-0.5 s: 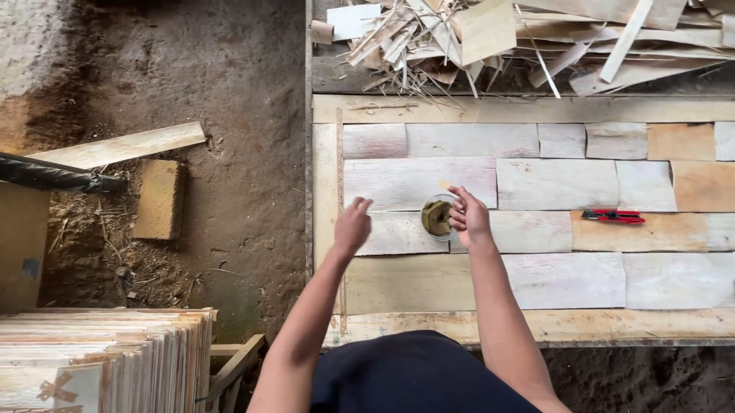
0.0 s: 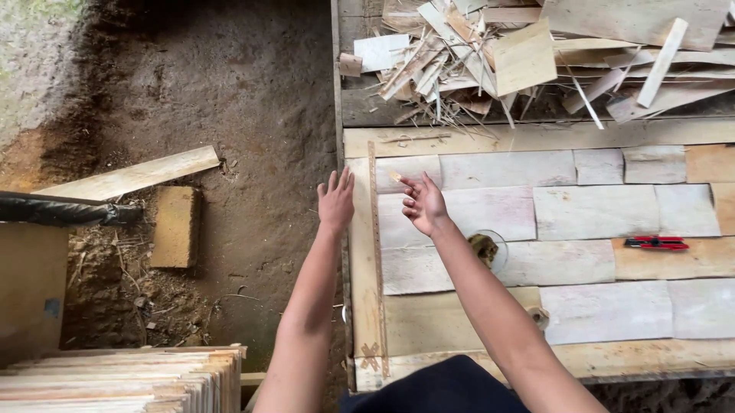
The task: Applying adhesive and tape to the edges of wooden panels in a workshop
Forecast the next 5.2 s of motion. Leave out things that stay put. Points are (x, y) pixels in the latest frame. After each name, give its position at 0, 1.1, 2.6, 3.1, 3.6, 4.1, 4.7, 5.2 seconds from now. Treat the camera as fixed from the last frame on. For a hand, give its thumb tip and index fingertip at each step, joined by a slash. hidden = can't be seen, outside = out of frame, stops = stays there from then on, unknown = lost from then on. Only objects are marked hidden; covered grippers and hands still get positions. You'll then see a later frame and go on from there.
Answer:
short strip of brown tape: (395, 177) (353, 151) stops
left hand: (344, 200)/(353, 177) (342, 181)/(350, 156) (343, 177)/(352, 153) (341, 177)/(352, 153) (344, 183)/(363, 167) (346, 186)/(366, 173) (350, 185)/(369, 168) (351, 185)/(372, 165)
right hand: (423, 170)/(401, 179) (380, 153)/(366, 162) (376, 161)/(368, 169) (385, 177)/(377, 181) (388, 183)/(385, 178) (365, 168)/(349, 154) (381, 155)/(370, 141) (371, 155)/(365, 141)

